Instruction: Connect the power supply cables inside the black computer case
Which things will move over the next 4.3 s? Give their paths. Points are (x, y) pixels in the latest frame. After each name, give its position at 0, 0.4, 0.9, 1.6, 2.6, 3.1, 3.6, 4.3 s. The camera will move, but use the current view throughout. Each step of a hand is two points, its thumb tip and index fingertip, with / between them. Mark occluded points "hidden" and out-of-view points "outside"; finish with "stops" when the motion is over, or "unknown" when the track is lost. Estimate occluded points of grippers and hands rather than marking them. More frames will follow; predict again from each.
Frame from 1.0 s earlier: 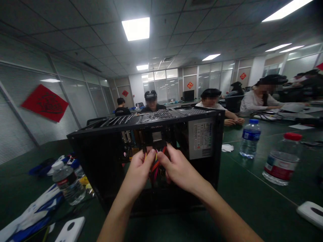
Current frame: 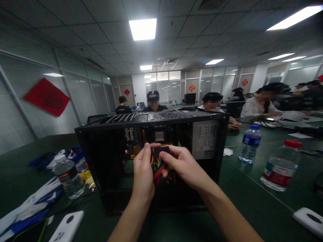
multicolored power cable bundle with black connector: (159, 161) (160, 164) (165, 164) (167, 164) (164, 164) (161, 166) stops
left hand: (150, 142)/(158, 145) (151, 146)/(158, 147) (158, 147)/(165, 145) (158, 149)/(172, 142) (162, 147)/(166, 149) (158, 160)/(158, 168) (156, 162)/(155, 166) (155, 160)/(153, 164)
right hand: (159, 153)/(154, 155) (155, 157)/(154, 160) (161, 155)/(164, 160) (164, 154)/(164, 159) (163, 147)/(161, 150) (161, 154)/(162, 158) (162, 158)/(163, 163) (162, 157)/(165, 162)

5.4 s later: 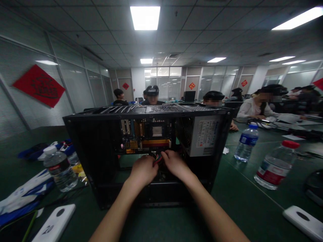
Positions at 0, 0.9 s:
right hand: (161, 152)/(162, 159) (165, 161)/(162, 160)

